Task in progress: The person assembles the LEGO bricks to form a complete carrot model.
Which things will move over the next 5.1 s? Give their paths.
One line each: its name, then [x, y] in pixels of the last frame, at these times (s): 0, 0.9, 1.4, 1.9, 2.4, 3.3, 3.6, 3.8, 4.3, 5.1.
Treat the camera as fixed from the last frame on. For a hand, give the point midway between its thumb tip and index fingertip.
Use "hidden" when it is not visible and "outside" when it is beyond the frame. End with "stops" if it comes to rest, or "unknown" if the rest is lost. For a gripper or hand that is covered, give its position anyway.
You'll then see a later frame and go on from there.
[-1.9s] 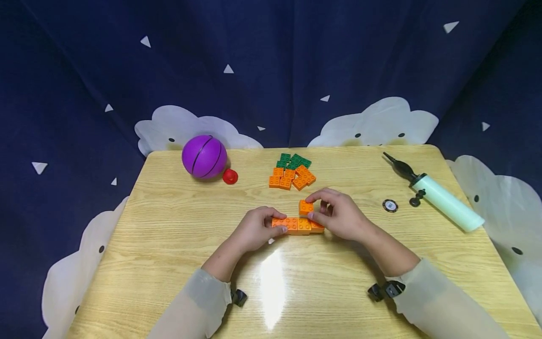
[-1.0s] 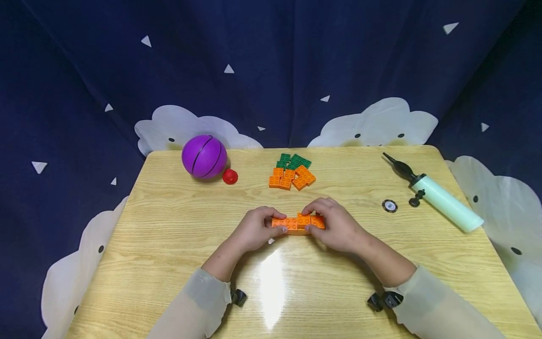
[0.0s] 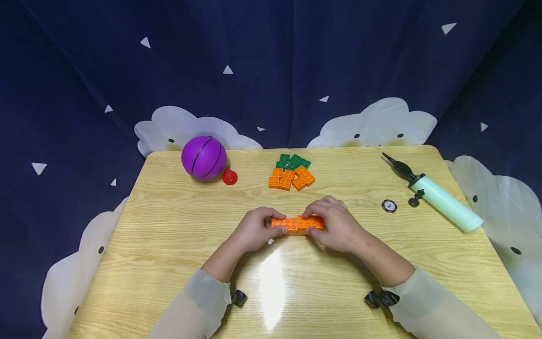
left hand: [288, 224] [286, 225] [286, 225] [286, 226] [278, 224] [273, 191] [274, 186] [275, 184] [276, 183] [273, 188]
right hand: [307, 224] [307, 225] [311, 224] [321, 226] stops

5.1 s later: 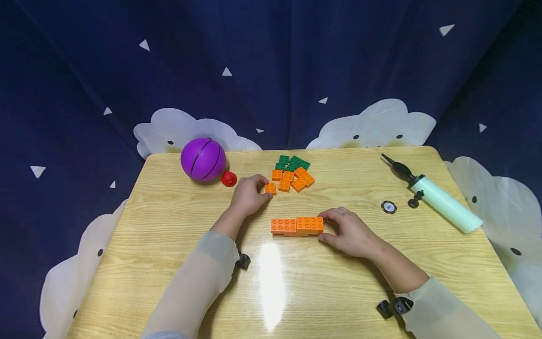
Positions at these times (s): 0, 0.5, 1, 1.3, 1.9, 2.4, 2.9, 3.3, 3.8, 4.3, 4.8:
small orange square brick: [270, 189] [270, 193] [272, 200] [273, 202] [280, 212] [286, 221] [289, 223] stops
left hand: [272, 189] [271, 193] [274, 200] [275, 203] [283, 212] [290, 222] [292, 224] [294, 223] [294, 224] [294, 224] [292, 219]

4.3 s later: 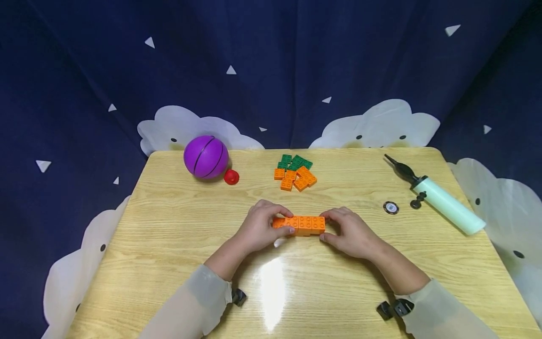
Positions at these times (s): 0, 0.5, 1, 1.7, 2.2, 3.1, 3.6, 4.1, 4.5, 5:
small orange square brick: [286, 186] [286, 186] [286, 186] [286, 186] [286, 186] [286, 186] [285, 187] [281, 191] [281, 194] [279, 200]
left hand: [296, 223] [293, 218] [288, 207] [286, 195] [286, 189] [287, 188] [286, 190] [283, 192] [283, 194] [282, 200]

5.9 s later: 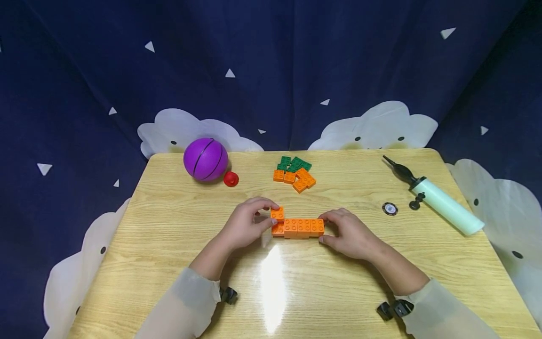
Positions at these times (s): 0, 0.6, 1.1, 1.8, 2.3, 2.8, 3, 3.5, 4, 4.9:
orange LEGO brick assembly: [298, 229] [298, 228] [297, 224] [299, 222] [299, 221] [298, 219] stops
small orange square brick: [304, 226] [304, 226] [304, 221] [306, 218] [305, 218] [304, 216] stops
small orange square brick: [291, 226] [291, 226] [291, 221] [292, 218] [293, 218] [291, 215] stops
left hand: [280, 215] [280, 222] [281, 221] [283, 218] [283, 218] [282, 214] [281, 211] [278, 196] [276, 184] [279, 176]
right hand: [321, 228] [321, 226] [321, 222] [322, 220] stops

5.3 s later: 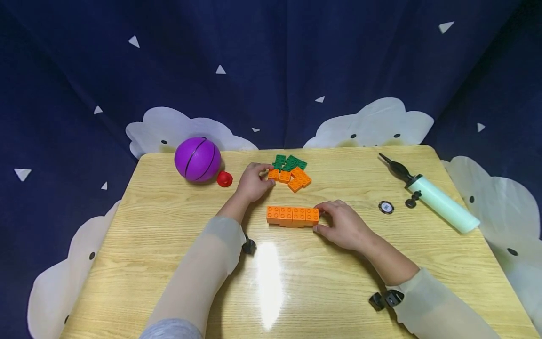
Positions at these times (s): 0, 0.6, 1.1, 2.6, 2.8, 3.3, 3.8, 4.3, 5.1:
small orange square brick: [274, 174] [273, 176] [273, 179] [273, 193] [275, 197] [277, 203] [279, 209] stops
left hand: [276, 174] [276, 176] [275, 178] [276, 193] [278, 196] [281, 204] [282, 209] stops

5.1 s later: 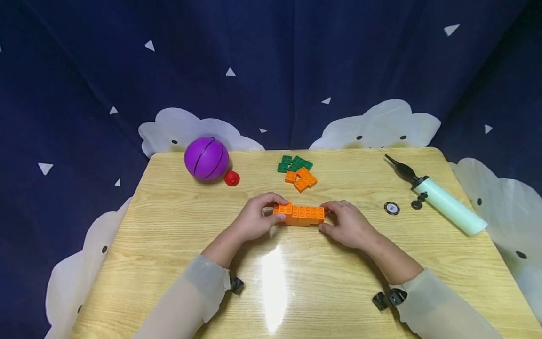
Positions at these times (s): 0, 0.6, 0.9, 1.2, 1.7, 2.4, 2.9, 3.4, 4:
left hand: [289, 210] [289, 210] [290, 209] [289, 205] [289, 194] [286, 182] [288, 179] [291, 176] [293, 177]

